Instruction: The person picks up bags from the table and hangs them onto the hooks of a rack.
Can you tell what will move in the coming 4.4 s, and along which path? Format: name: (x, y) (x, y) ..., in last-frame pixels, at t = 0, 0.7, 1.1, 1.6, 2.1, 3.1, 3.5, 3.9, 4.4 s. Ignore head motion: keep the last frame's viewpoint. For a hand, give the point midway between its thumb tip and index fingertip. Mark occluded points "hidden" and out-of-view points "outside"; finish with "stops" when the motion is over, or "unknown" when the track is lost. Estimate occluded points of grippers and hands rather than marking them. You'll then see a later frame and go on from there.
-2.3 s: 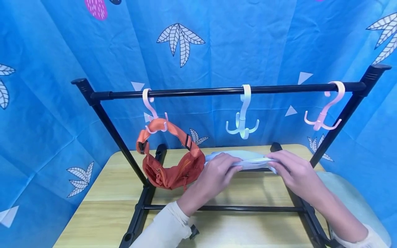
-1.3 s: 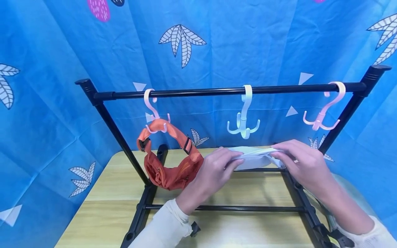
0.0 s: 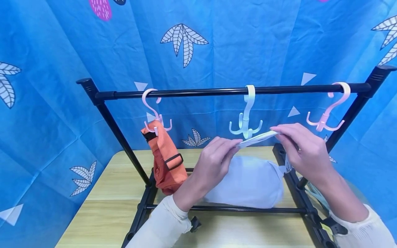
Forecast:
light blue handbag: (246, 181) (245, 176) (242, 167) (242, 166) (239, 164) (237, 171) (236, 172) (234, 173) (231, 174)
left hand: (239, 146) (236, 138) (235, 133) (234, 128) (234, 128) (232, 133) (231, 134) (229, 135) (226, 138)
right hand: (272, 134) (270, 123) (268, 115) (268, 113) (264, 112) (261, 120) (260, 124) (259, 130) (256, 134)

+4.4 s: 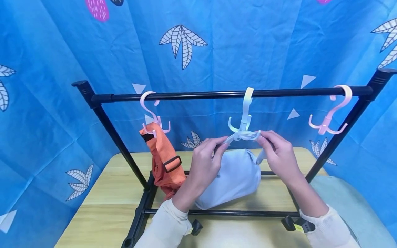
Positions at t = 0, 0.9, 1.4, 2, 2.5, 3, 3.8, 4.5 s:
left hand: (226, 141) (219, 147) (217, 153) (214, 156) (214, 159) (212, 162) (227, 174) (243, 184)
right hand: (256, 137) (252, 145) (253, 153) (256, 154) (261, 155) (266, 160) (275, 169) (296, 181)

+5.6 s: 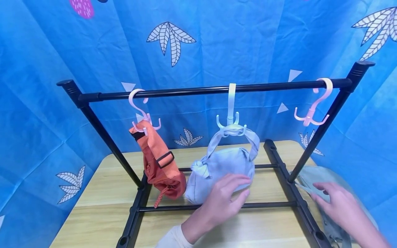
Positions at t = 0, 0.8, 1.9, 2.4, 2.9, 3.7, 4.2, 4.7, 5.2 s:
left hand: (249, 187) (260, 191) (266, 191) (269, 193) (275, 194) (298, 199) (306, 201) (308, 202) (309, 202)
right hand: (311, 189) (317, 202) (323, 208) (320, 209) (317, 209) (316, 211) (315, 213) (314, 214) (320, 224)

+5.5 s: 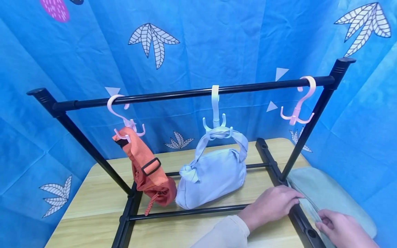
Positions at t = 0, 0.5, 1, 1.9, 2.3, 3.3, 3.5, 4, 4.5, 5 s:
sage green shoulder bag: (329, 201) (331, 203) (325, 205) (328, 211) (326, 216) (320, 219) (319, 217) (318, 214) (319, 209) (311, 201)
left hand: (302, 200) (302, 195) (302, 192) (306, 189) (303, 184) (300, 174) (299, 170) (297, 166) (296, 161) (293, 152)
right hand: (316, 226) (320, 211) (331, 198) (349, 182) (349, 176) (343, 165) (343, 164) (343, 159) (342, 155) (341, 145)

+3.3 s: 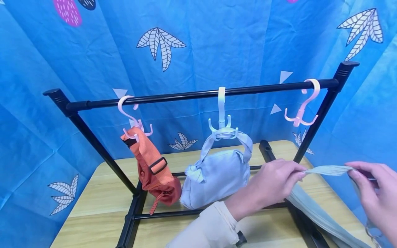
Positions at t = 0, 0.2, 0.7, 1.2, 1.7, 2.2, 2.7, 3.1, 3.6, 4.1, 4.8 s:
sage green shoulder bag: (324, 218) (323, 217) (322, 214) (323, 208) (316, 201) (301, 187) (293, 188) (288, 183) (285, 177) (282, 174) (282, 179)
left hand: (304, 174) (303, 171) (301, 166) (300, 161) (297, 153) (294, 144) (295, 134) (292, 123) (289, 115) (287, 116) (284, 120)
right hand: (347, 165) (347, 164) (347, 159) (346, 155) (345, 145) (342, 132) (343, 124) (340, 112) (341, 106) (336, 107) (329, 114)

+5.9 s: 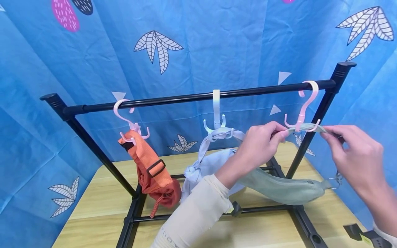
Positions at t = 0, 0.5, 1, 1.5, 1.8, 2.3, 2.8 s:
sage green shoulder bag: (281, 188) (283, 189) (284, 190) (283, 190) (276, 190) (273, 190) (269, 189)
left hand: (286, 133) (283, 141) (277, 150) (272, 158) (265, 160) (252, 162) (243, 160)
right hand: (324, 131) (319, 137) (316, 144) (316, 151) (314, 156) (308, 159) (307, 158)

